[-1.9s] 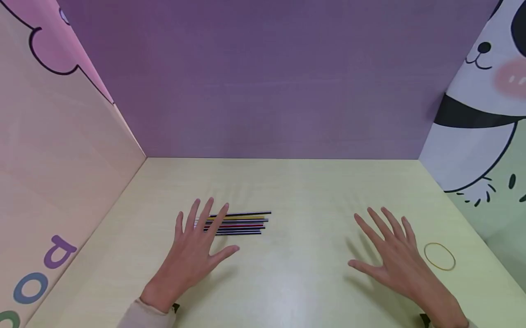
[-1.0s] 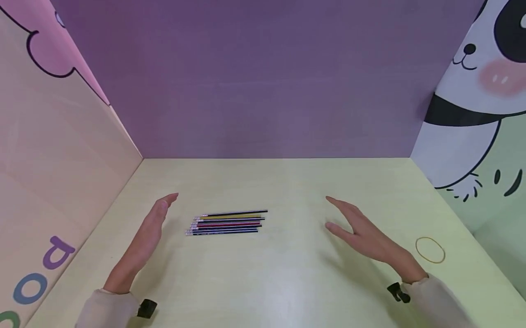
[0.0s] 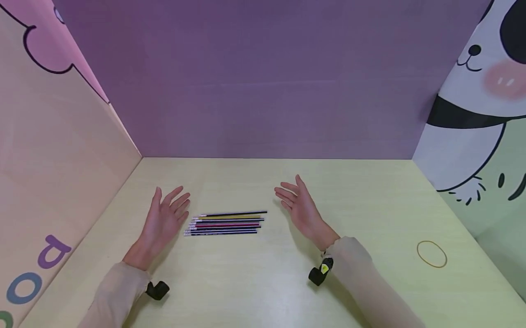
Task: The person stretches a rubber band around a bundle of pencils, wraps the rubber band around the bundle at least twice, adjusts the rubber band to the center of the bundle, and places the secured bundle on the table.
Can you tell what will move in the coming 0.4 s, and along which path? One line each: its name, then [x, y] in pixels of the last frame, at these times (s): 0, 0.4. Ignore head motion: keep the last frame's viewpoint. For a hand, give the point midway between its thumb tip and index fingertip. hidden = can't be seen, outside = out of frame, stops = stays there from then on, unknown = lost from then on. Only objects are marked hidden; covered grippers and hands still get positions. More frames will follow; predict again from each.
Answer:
right hand: [281, 180] [265, 185]

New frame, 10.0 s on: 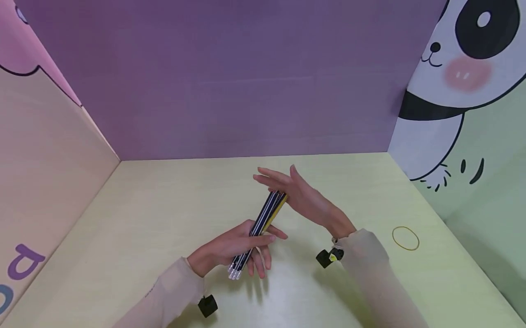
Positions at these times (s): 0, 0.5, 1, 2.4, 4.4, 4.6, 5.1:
bundle of pencils: [257, 233] [260, 238] [259, 238] [258, 242] [221, 244] stops
yellow rubber band: [405, 238] [405, 238] [405, 238] [405, 238] hidden [404, 237] [397, 221]
left hand: [272, 235] [279, 239] [275, 240] [277, 237] [241, 228] stops
right hand: [268, 167] [256, 183] [248, 191] [250, 198] unknown

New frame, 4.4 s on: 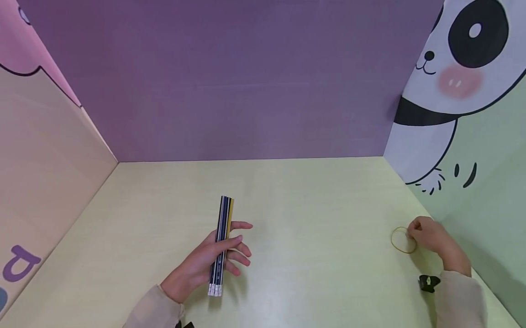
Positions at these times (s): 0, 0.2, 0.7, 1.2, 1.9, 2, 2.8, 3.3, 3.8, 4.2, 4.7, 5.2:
bundle of pencils: [221, 245] [221, 245] [221, 245] [221, 246] [222, 246] [222, 246] [225, 250] [229, 254] [233, 260] [226, 250] [212, 238] [225, 240]
yellow rubber band: hidden [400, 239] [394, 222] [402, 217] [371, 227] [370, 226] [301, 217] [251, 214] [248, 227] [244, 219] [234, 218] [253, 234]
left hand: [241, 230] [240, 230] [240, 230] [240, 231] [241, 231] [242, 231] [246, 235] [250, 243] [254, 253] [241, 243] [230, 228] [235, 238]

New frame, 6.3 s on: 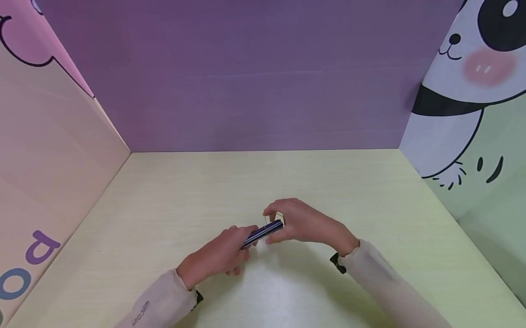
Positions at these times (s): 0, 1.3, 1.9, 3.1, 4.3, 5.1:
bundle of pencils: [248, 241] [242, 214] [240, 214] [247, 215] [251, 231] [247, 214]
yellow rubber band: [268, 225] [260, 202] [256, 203] [268, 205] [273, 224] [265, 204]
left hand: [246, 247] [241, 219] [248, 218] [255, 211] [243, 230] [244, 212]
right hand: [259, 228] [260, 213] [257, 221] [271, 216] [268, 228] [273, 222]

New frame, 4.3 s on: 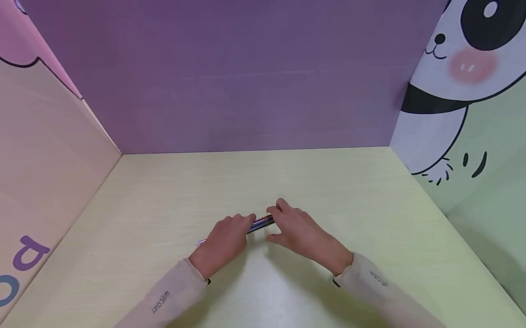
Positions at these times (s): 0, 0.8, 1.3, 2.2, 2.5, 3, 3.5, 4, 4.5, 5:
bundle of pencils: [245, 231] [241, 214] [254, 220] [254, 232] [255, 230] [255, 233] [262, 235] [261, 235] [262, 235] [267, 238]
yellow rubber band: [267, 223] [259, 204] [274, 213] [278, 230] [279, 227] [275, 232] [277, 235] stops
left hand: [237, 230] [238, 212] [250, 226] [223, 206] [223, 209] [221, 208] [225, 209] [224, 210] [228, 210] [235, 214]
right hand: [262, 227] [267, 220] [268, 207] [274, 225] [275, 225] [269, 230] [268, 230] [267, 232] [274, 232] [271, 239]

